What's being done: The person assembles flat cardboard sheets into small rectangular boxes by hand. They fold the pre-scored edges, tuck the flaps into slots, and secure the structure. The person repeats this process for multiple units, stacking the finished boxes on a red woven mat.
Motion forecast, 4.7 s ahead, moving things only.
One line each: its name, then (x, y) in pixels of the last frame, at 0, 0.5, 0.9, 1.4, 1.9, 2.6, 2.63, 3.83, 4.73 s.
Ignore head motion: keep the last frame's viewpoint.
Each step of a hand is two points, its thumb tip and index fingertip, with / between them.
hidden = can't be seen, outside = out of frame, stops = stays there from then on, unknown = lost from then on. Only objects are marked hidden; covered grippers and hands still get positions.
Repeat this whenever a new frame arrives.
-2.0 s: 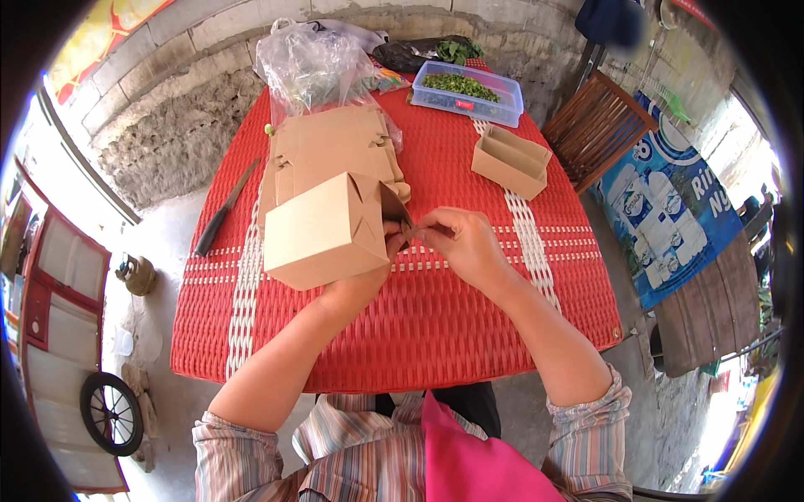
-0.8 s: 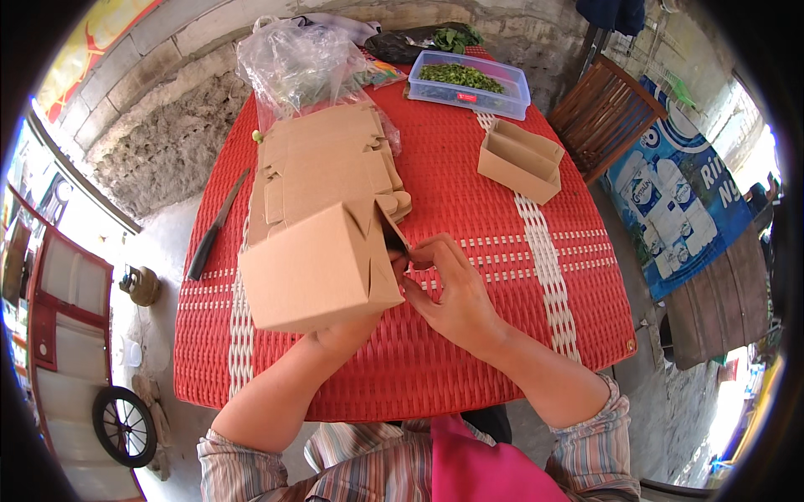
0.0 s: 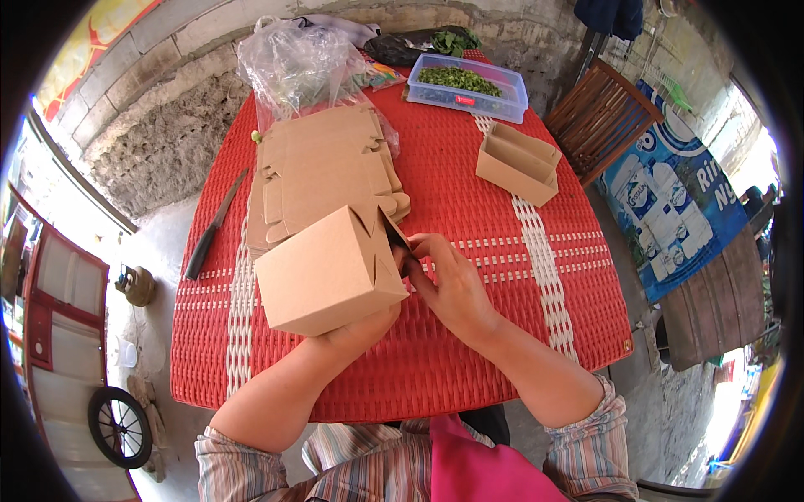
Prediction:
brown cardboard box: (330, 270) (370, 246) (399, 236) (414, 263) (396, 221) (388, 247) (389, 248) (415, 285) (411, 271)
left hand: (379, 269)/(383, 253) (404, 271)/(405, 257) (371, 229)/(343, 184) (375, 251)/(373, 225) (372, 228)/(366, 208) (384, 276)/(400, 228) (387, 278)/(402, 230) (376, 257)/(381, 246) (359, 218)/(347, 205)
right hand: (413, 271)/(417, 246) (446, 241)/(437, 227) (463, 214)/(459, 207) (475, 201)/(464, 198) (436, 242)/(424, 209) (421, 243)/(421, 213) (422, 243)/(422, 216) (436, 251)/(435, 246) (455, 233)/(452, 229)

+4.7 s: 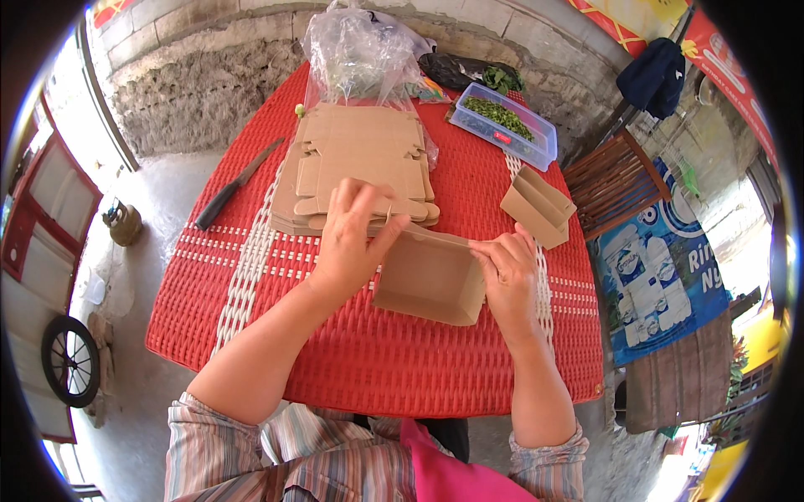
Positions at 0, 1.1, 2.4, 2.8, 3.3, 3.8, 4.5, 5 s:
brown cardboard box: (430, 276) (436, 264) (365, 251) (368, 240) (374, 244) (384, 242) stops
brown cardboard box: (538, 206) (538, 206) (444, 199) (427, 223) (431, 233) (439, 235) stops
left hand: (396, 215)/(387, 200) (406, 234)/(407, 206) (370, 216)/(385, 201) (368, 206)/(391, 200) (390, 222)/(393, 209) (384, 229)/(396, 215) (384, 222)/(386, 194) (396, 230)/(394, 195)
right hand: (475, 252)/(475, 248) (478, 237)/(495, 207) (441, 288)/(419, 263) (428, 301)/(415, 284) (408, 304)/(413, 290) (417, 306)/(417, 290) (417, 314)/(416, 301) (407, 327)/(412, 299)

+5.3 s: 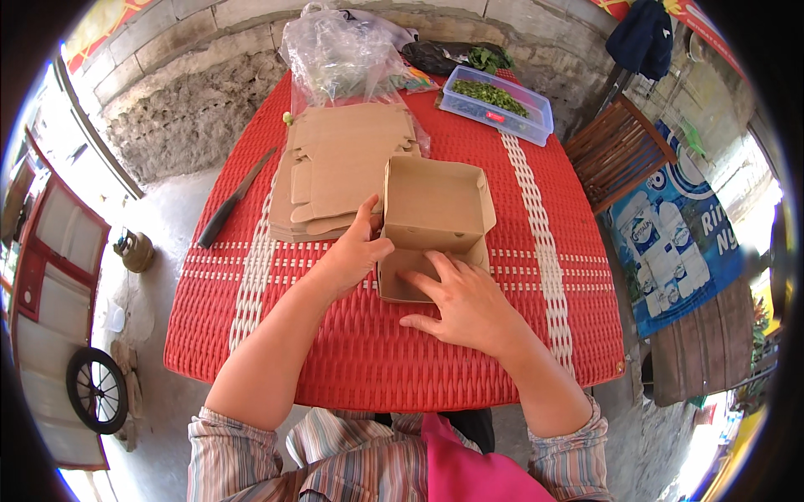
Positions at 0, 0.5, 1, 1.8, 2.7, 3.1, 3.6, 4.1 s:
brown cardboard box: (382, 238) (389, 233) (396, 227) (408, 229) (398, 233) (383, 224) hidden hidden
brown cardboard box: (436, 231) (426, 217) (452, 221) (458, 218) (446, 213) (438, 230) (437, 259) (445, 283)
left hand: (393, 245)/(382, 197) (384, 235)/(375, 186) (401, 222)/(389, 189) (412, 244)/(422, 220) (390, 228)/(406, 214) (395, 244)/(396, 205) (390, 217)/(384, 182) (386, 214)/(402, 201)
right hand: (406, 323)/(412, 278) (469, 249)/(477, 221) (485, 226)/(486, 201) (492, 217)/(497, 194) (446, 279)/(422, 259) (448, 264)/(448, 254) (508, 207)/(497, 189) (497, 218)/(482, 204)

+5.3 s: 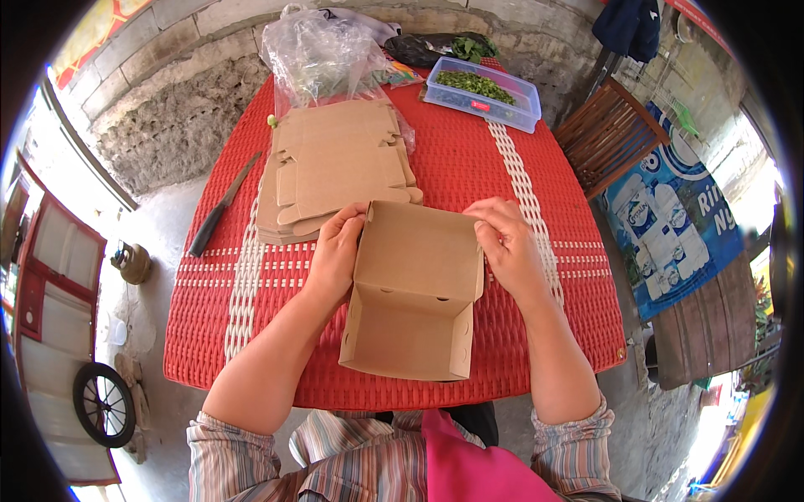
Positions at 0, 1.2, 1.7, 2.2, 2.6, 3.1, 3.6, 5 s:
brown cardboard box: hidden (414, 242) (419, 252) (426, 253) (424, 251) (425, 255) (418, 245) (429, 260)
brown cardboard box: (413, 290) (415, 316) (420, 330) (428, 334) (425, 337) (429, 340) (418, 339) (429, 353)
left hand: (361, 215)/(378, 209) (358, 202)/(371, 188) (364, 207)/(383, 181) (381, 214)/(400, 196) (372, 211)/(393, 205) (376, 213)/(391, 217) (364, 205)/(366, 212) (384, 214)/(400, 220)
right hand: (477, 225)/(466, 212) (486, 211)/(462, 190) (483, 223)/(461, 200) (481, 216)/(457, 199) (474, 209)/(457, 203) (472, 211)/(466, 209) (467, 225)/(457, 200) (477, 213)/(470, 224)

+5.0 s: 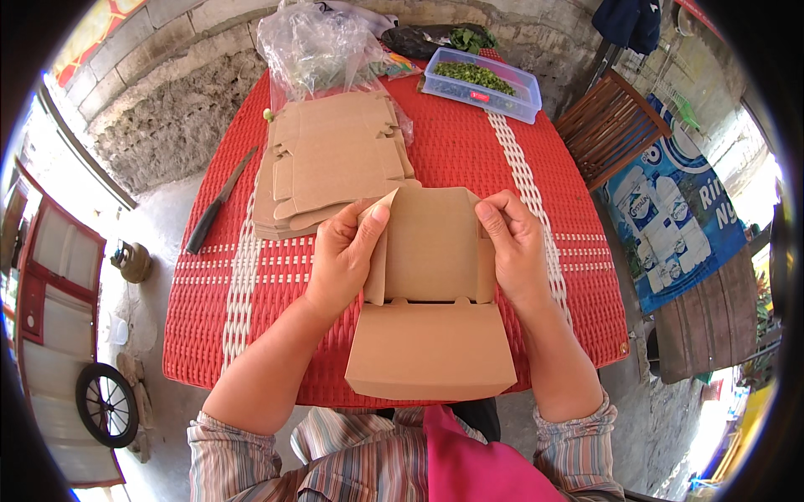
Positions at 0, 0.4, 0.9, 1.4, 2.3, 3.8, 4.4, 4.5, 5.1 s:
brown cardboard box: (430, 254) (430, 262) (392, 229) (403, 209) (426, 169) (438, 176) (433, 185) hidden hidden
brown cardboard box: (430, 349) (426, 357) (400, 308) (401, 263) (423, 265) (433, 275) (432, 288) stops
left hand: (383, 206)/(399, 213) (387, 212)/(386, 232) (346, 187)/(352, 185) (364, 218)/(375, 191) (368, 201)/(391, 200) (383, 220)/(388, 185) (375, 208)/(389, 194) (379, 205)/(393, 188) (386, 206)/(390, 220)
right hand: (479, 205)/(472, 217) (470, 214)/(462, 217) (472, 286)/(443, 267) (457, 245)/(449, 240) (499, 195)/(482, 178) (496, 196)/(486, 192) (491, 203)/(492, 186) (491, 203)/(491, 187) (486, 198)/(470, 196)

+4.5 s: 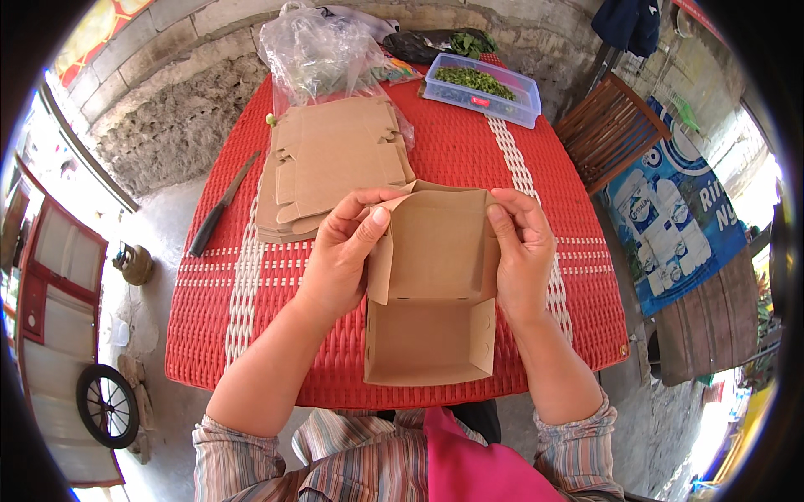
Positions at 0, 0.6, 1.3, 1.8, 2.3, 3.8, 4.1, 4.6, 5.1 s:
brown cardboard box: hidden hidden hidden hidden (444, 262) (500, 195) stops
brown cardboard box: (431, 289) (429, 293) (438, 295) (445, 272) (469, 259) (520, 184) stops
flat die-cut cardboard sheet: (340, 154) (340, 154) (340, 154) (340, 154) (340, 154) (340, 161) (338, 164) (369, 219) (417, 324)
left hand: (379, 210)/(393, 194) (387, 210)/(390, 225) (392, 209)/(394, 237) (405, 214)/(412, 215) (413, 273)/(428, 236) (349, 222)/(347, 199) (343, 222)/(343, 205) (381, 302)/(390, 286) (395, 411)/(400, 397)
right hand: (490, 208)/(490, 192) (485, 202)/(469, 201) (483, 202)/(483, 227) (516, 188)/(508, 211) (502, 196)/(494, 206) (594, 188)/(609, 173) (434, 231)/(428, 216) (446, 300)/(435, 269) (454, 401)/(441, 389)

